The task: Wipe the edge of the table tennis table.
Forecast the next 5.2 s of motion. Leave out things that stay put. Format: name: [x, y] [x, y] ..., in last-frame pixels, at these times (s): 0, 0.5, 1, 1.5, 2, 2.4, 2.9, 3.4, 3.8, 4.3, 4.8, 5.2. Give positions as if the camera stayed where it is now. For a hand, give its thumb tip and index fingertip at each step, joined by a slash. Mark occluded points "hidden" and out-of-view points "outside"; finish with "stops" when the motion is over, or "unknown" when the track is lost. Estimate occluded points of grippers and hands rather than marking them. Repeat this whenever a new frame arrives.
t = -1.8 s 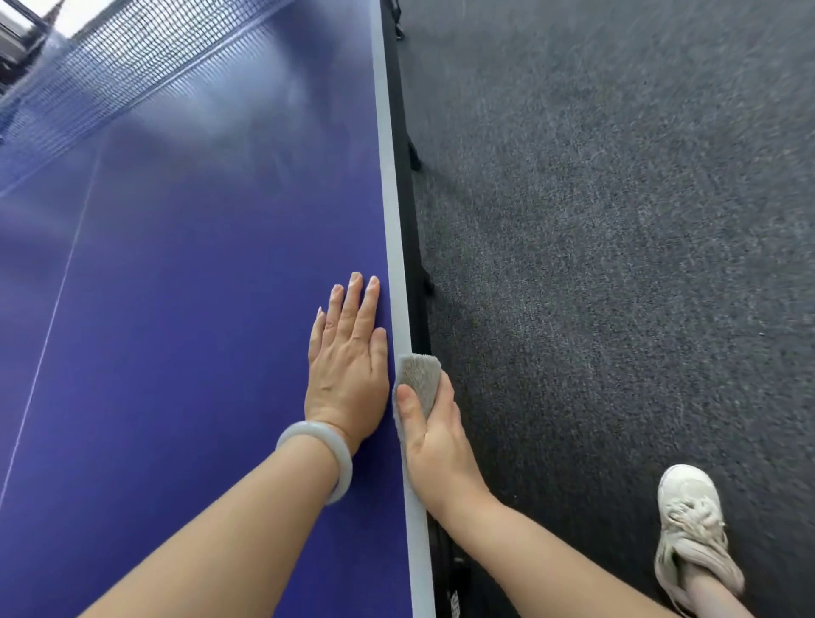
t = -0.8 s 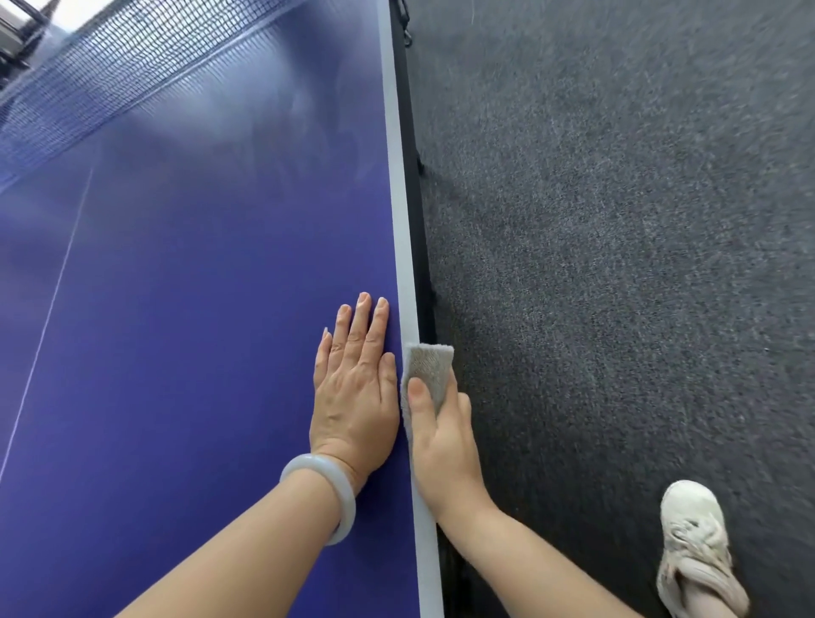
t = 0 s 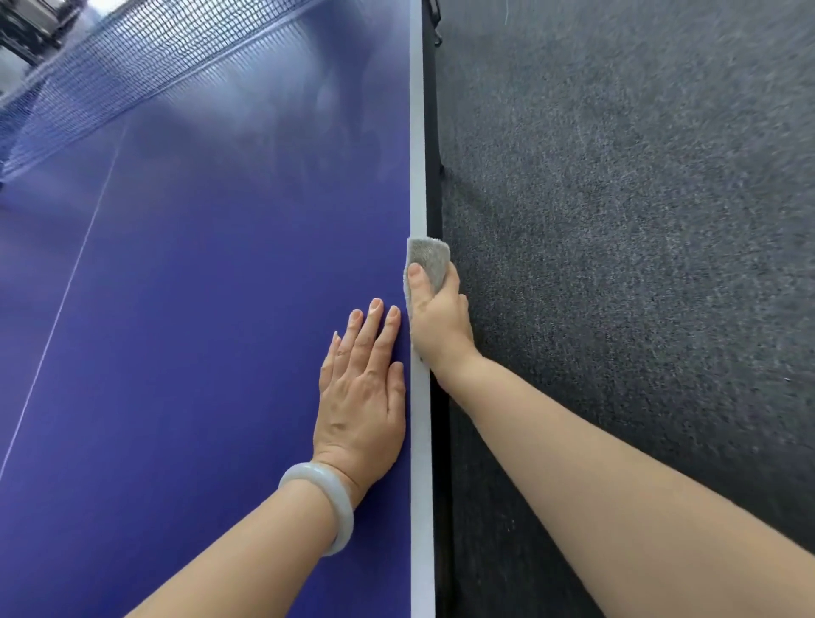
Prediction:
folded grey cloth: [427, 266] [424, 273] [426, 200] [428, 148] [424, 135] [422, 140] [420, 72] [421, 71] [417, 70] [416, 36] outside outside
left hand: [394, 362]/[393, 308] [395, 219]/[391, 177] [394, 215]/[387, 178] [392, 218]/[387, 176] [393, 217]/[386, 179] [384, 121]/[378, 95] [397, 81]/[391, 60] [396, 86]/[387, 65] [395, 84]/[388, 65] [399, 51]/[394, 20] [400, 29]/[393, 10] [400, 32]/[393, 11]
right hand: [413, 264]/[442, 259] [413, 269]/[446, 258] [415, 193]/[442, 189] [414, 143]/[435, 151] [409, 124]/[434, 140] [408, 131]/[436, 140] [409, 59]/[437, 76] [409, 58]/[436, 73] [404, 62]/[434, 61] [406, 27]/[432, 31] outside/[427, 4] outside

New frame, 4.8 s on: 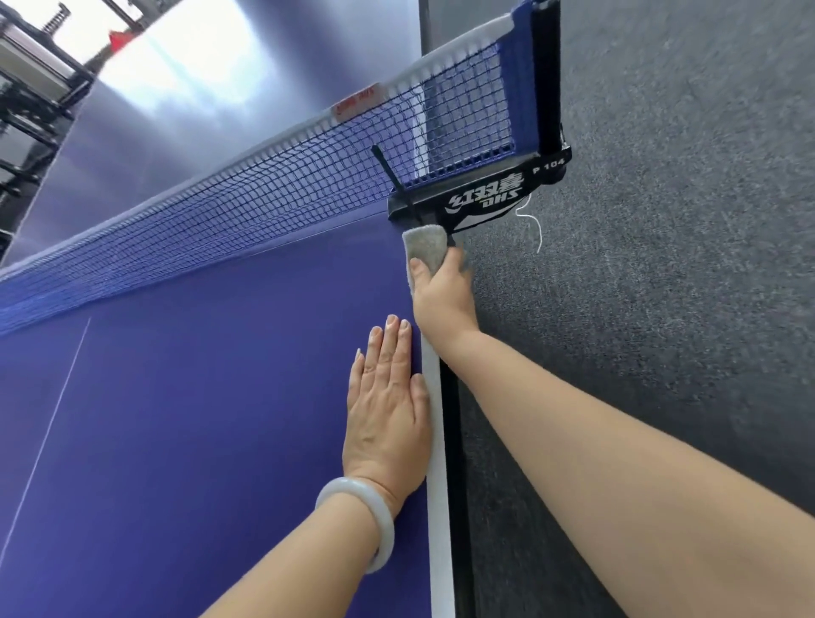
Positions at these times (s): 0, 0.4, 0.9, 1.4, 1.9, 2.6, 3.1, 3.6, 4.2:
folded grey cloth: [425, 250] [418, 243] [432, 266] [431, 280] [429, 242] [437, 310] [440, 345] [449, 481] [456, 529]
left hand: [409, 378]/[397, 320] [409, 375]/[398, 319] [410, 377]/[397, 321] [411, 376]/[398, 319] [409, 377]/[395, 318] [407, 375]/[395, 316] [410, 371]/[396, 318] [383, 379]/[395, 329] outside/[370, 577]
right hand: [414, 260]/[440, 257] [411, 256]/[437, 243] [417, 273]/[446, 268] [414, 281]/[442, 293] [414, 242]/[447, 257] [414, 309]/[440, 316] [421, 342]/[443, 348] [428, 487]/[463, 451] [435, 550]/[455, 509]

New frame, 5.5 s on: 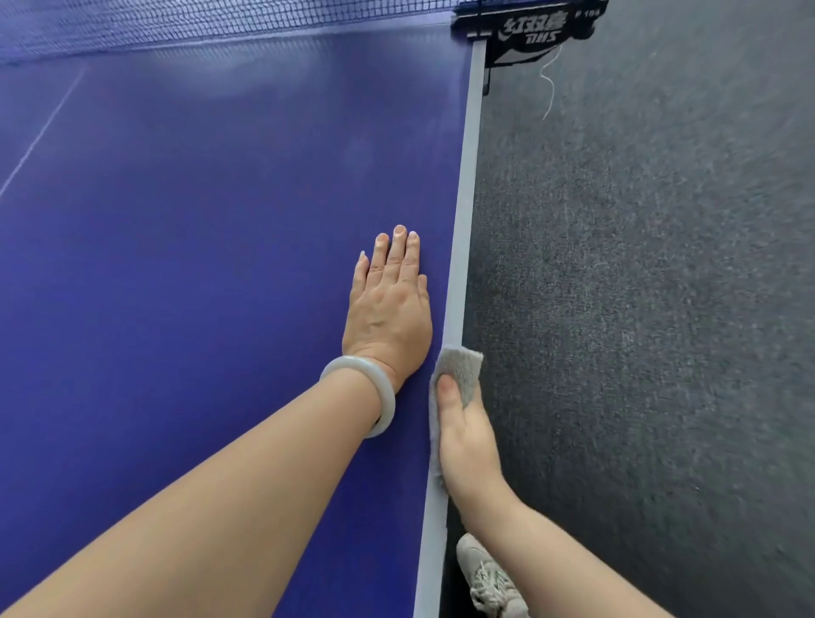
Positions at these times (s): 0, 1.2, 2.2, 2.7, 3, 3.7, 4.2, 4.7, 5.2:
folded grey cloth: [456, 377] [443, 482] outside outside outside outside outside outside outside
left hand: [411, 274]/[402, 229] [404, 519]/[397, 448] [392, 505]/[399, 446] [390, 503]/[396, 450] [388, 564]/[402, 504] outside outside outside outside
right hand: [439, 375]/[441, 354] [429, 492]/[445, 455] outside outside/[457, 570] outside outside outside outside outside

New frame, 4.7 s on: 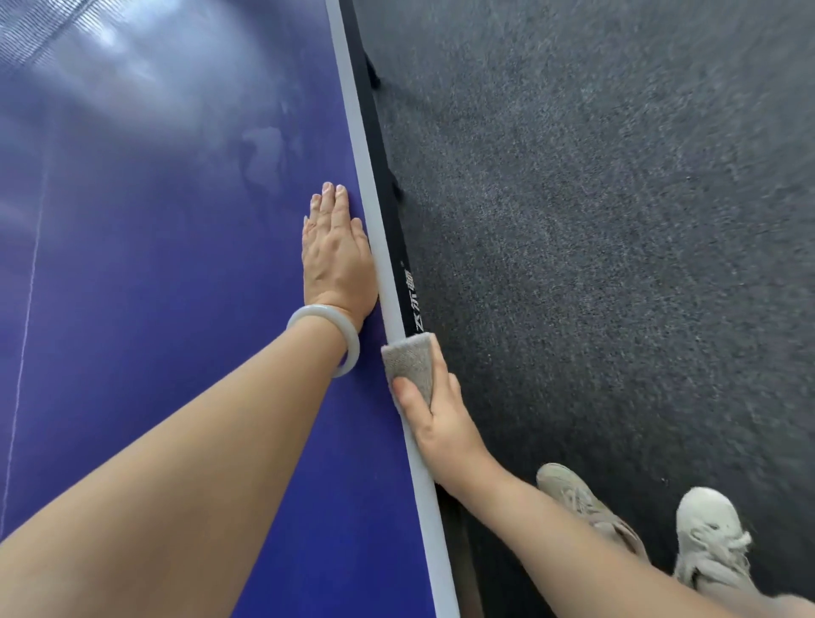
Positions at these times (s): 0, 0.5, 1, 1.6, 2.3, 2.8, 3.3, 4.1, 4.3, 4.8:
folded grey cloth: [410, 366] [406, 367] [438, 484] [449, 548] [444, 541] outside [454, 587] [418, 415] [449, 557] [436, 381]
left hand: [347, 219]/[331, 185] [362, 382]/[353, 335] [362, 393]/[351, 344] [362, 391]/[350, 344] [383, 446]/[363, 396] [379, 483]/[367, 430] [381, 480]/[368, 428] [389, 492]/[371, 430] stops
right hand: [393, 372]/[425, 324] [394, 375]/[426, 329] [426, 498]/[446, 429] [438, 570]/[460, 488] [427, 569]/[460, 486] outside outside/[469, 523] [404, 435]/[432, 385] [436, 585]/[460, 495] [427, 388]/[432, 380]

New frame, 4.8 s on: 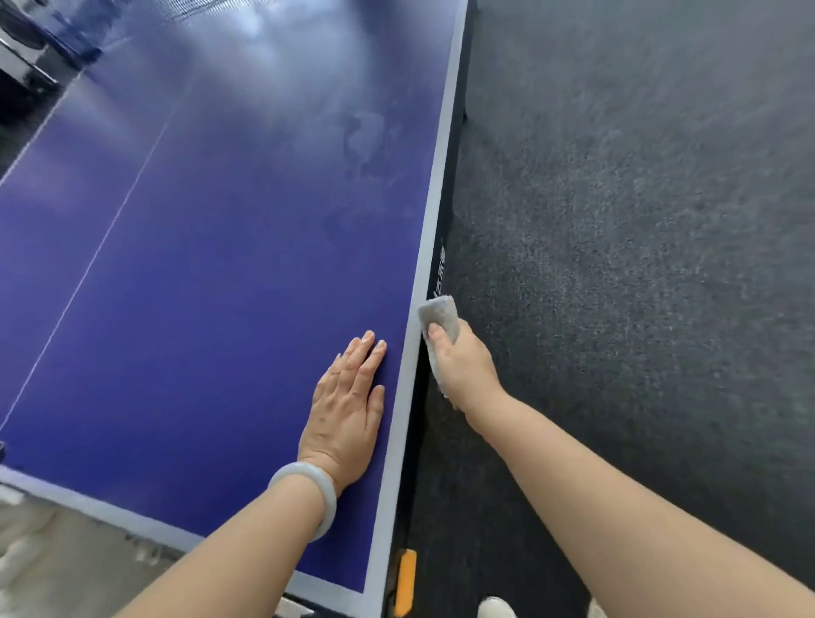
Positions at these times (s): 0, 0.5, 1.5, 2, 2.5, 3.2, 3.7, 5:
folded grey cloth: [439, 326] [561, 264] outside outside outside outside outside outside
left hand: [377, 386]/[380, 341] [439, 337]/[444, 330] outside outside outside outside stops
right hand: [432, 325]/[436, 328] [548, 263]/[554, 274] outside outside outside outside outside outside

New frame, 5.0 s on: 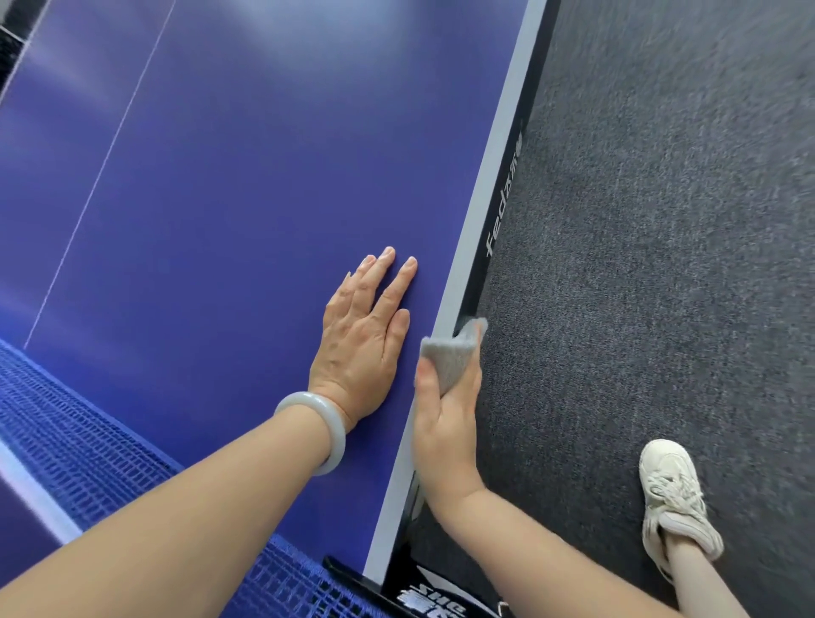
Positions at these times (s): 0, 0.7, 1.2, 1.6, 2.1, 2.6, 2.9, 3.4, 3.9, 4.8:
folded grey cloth: [450, 359] [464, 308] [452, 344] [484, 214] [495, 178] [484, 225] [515, 127] [519, 112] [531, 88] [530, 76]
left hand: [397, 306]/[403, 260] [396, 305]/[403, 260] [396, 308]/[402, 261] [405, 287]/[409, 261] [452, 169]/[448, 131] [447, 169]/[447, 131] [450, 166]/[447, 132] [450, 173]/[447, 138] [449, 176]/[447, 140] outside
right hand: [423, 358]/[477, 322] [436, 292]/[477, 280] [421, 331]/[472, 312] [457, 208]/[502, 203] [470, 163]/[513, 169] [458, 209]/[502, 203] [496, 113]/[520, 122] [498, 98]/[517, 116] [507, 74]/[519, 98] [515, 37]/[535, 78]

